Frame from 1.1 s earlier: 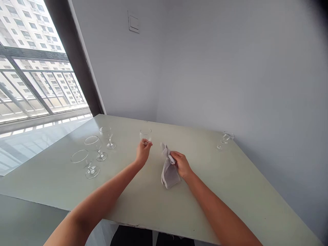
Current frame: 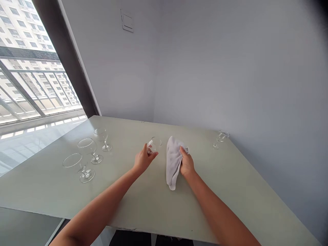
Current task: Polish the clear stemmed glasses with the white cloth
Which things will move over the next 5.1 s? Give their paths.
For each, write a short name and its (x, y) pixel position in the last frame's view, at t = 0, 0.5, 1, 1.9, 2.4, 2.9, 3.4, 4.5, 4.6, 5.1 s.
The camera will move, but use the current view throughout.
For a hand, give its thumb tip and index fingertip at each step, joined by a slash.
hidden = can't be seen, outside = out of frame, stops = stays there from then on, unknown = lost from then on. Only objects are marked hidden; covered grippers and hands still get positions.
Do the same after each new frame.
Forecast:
white cloth: (173, 161) (164, 171) (166, 171) (167, 176) (164, 175) (170, 156) (164, 150) (166, 147) (162, 153) (160, 157)
clear stemmed glass: (154, 146) (155, 152) (161, 154) (154, 166) (156, 160) (154, 163) (158, 160) (168, 137) (166, 137) (153, 147)
left hand: (157, 152)/(152, 149) (159, 157)/(154, 147) (159, 158)/(160, 149) (155, 163)/(153, 168) (155, 163)/(150, 163) (151, 161)/(151, 171) (153, 162)/(150, 168) (163, 147)/(164, 141) (162, 144)/(161, 138) (159, 146)/(155, 141)
right hand: (179, 147)/(177, 148) (165, 158)/(162, 153) (165, 157)/(164, 158) (163, 173)/(161, 170) (160, 167)/(158, 166) (170, 159)/(166, 157) (160, 166)/(153, 160) (166, 141)/(164, 142) (167, 144)/(165, 145) (158, 156)/(157, 154)

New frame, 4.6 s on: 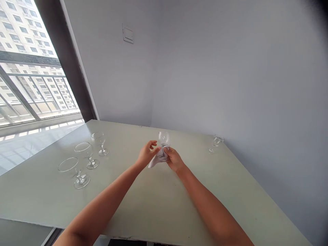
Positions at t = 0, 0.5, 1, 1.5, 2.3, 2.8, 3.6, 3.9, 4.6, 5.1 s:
white cloth: (159, 157) (157, 162) (167, 148) (156, 163) (152, 175) (156, 172) (163, 164) (166, 162) (165, 164) (163, 162)
clear stemmed glass: (163, 141) (150, 151) (145, 146) (146, 145) (154, 154) (151, 147) (182, 135) (203, 141) (205, 143) (205, 143)
left hand: (159, 148)/(158, 143) (156, 150)/(153, 146) (147, 144)/(143, 143) (147, 144)/(150, 143) (160, 156)/(158, 148) (156, 155)/(155, 152) (161, 156)/(157, 143) (170, 177)/(173, 166) (157, 159)/(155, 154) (148, 151)/(147, 152)
right hand: (164, 148)/(162, 150) (156, 161)/(155, 159) (163, 153)/(161, 150) (161, 155)/(160, 153) (156, 156)/(156, 157) (158, 157)/(160, 162) (171, 141)/(170, 143) (196, 144)/(196, 147) (199, 151)/(200, 152) (169, 163)/(168, 162)

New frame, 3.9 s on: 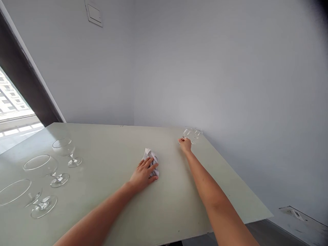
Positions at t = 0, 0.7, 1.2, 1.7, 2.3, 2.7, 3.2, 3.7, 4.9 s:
white cloth: (151, 163) (150, 164) (148, 163) (148, 166) (153, 156) (157, 175) (160, 174) (156, 179) (156, 190)
clear stemmed glass: (67, 150) (67, 150) (67, 150) (67, 150) (67, 150) (65, 154) (112, 144) (147, 161) (150, 172)
left hand: (157, 177)/(159, 165) (142, 160)/(139, 155) (131, 153)/(130, 154) (126, 161)/(123, 160) (157, 174)/(159, 170) (83, 155)/(65, 158) (117, 149)/(111, 146) (147, 163)/(146, 154) (147, 176)/(147, 171)
right hand: (179, 139)/(179, 142) (182, 145)/(183, 146) (155, 163)/(154, 162) (160, 158)/(158, 158) (155, 159)/(152, 161) (159, 162)/(161, 158) (166, 157)/(165, 156) (161, 163)/(158, 161) (154, 183)/(155, 180)

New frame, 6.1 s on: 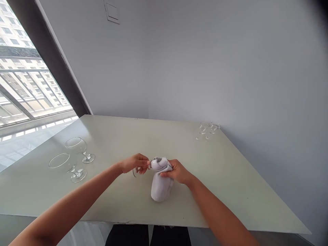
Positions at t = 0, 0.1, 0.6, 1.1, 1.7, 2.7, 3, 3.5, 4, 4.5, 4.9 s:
white cloth: (161, 179) (161, 173) (158, 174) (172, 147) (168, 164) (166, 164) (162, 170) (158, 158) (164, 170) (167, 170) (171, 148)
clear stemmed glass: (152, 165) (156, 156) (149, 169) (151, 158) (163, 166) (174, 144) (158, 147) (149, 146) (147, 143) (153, 144) (156, 148)
left hand: (150, 162)/(149, 170) (151, 163)/(152, 158) (147, 171)/(143, 176) (149, 164)/(145, 169) (158, 169)/(157, 172) (168, 153)/(168, 147) (166, 153)/(165, 149) (157, 150)/(156, 149) (156, 146)/(153, 143) (154, 149)/(152, 142) (154, 152)/(156, 142)
right hand: (161, 174)/(158, 170) (162, 164)/(161, 162) (162, 174)/(154, 177) (168, 159)/(164, 152) (173, 148)/(168, 156) (173, 151)/(168, 153) (163, 155)/(159, 157) (157, 169)/(150, 164) (165, 156)/(163, 155) (171, 154)/(166, 159) (171, 155)/(166, 151)

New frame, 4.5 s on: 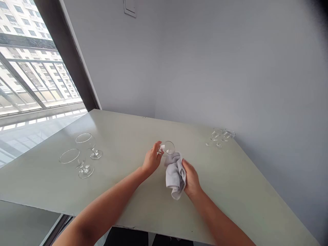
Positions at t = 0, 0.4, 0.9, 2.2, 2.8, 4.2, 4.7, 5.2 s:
white cloth: (175, 175) (181, 152) (162, 179) (162, 179) (162, 179) (162, 179) (154, 176) (155, 175)
clear stemmed glass: (166, 148) (168, 153) (161, 146) (204, 134) (205, 134) stops
clear stemmed glass: (76, 163) (76, 163) (76, 163) (76, 163) (76, 163) (76, 163) (76, 163) (92, 163)
left hand: (163, 152)/(162, 144) (163, 155)/(166, 145) (166, 150)/(162, 141) (171, 160)/(171, 154) (171, 160)/(171, 154) (170, 157)/(173, 153) (87, 173)/(58, 175) (103, 163)/(94, 160)
right hand: (182, 159)/(176, 163) (182, 160)/(177, 156) (164, 155)/(163, 150) (198, 140)/(199, 141) (200, 139)/(202, 141) (183, 153)/(181, 152) (156, 185)/(150, 178) (158, 188)/(152, 181)

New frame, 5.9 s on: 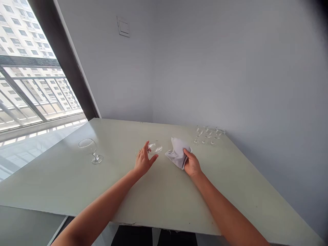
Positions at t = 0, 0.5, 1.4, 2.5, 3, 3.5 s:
white cloth: (178, 153) (164, 157) (162, 172) (174, 173) (173, 172) (174, 178)
clear stemmed glass: (154, 148) (152, 150) (157, 156) (166, 165) (161, 166) (164, 166)
left hand: (156, 155)/(149, 142) (154, 155)/(146, 142) (156, 159)/(160, 149) (160, 164)/(161, 163) (161, 161)/(160, 169) (161, 170)/(159, 169)
right hand: (184, 149)/(183, 148) (161, 152)/(162, 158) (161, 160)/(161, 164) (173, 173)/(174, 177) (172, 175)/(173, 179) (172, 183)/(171, 187)

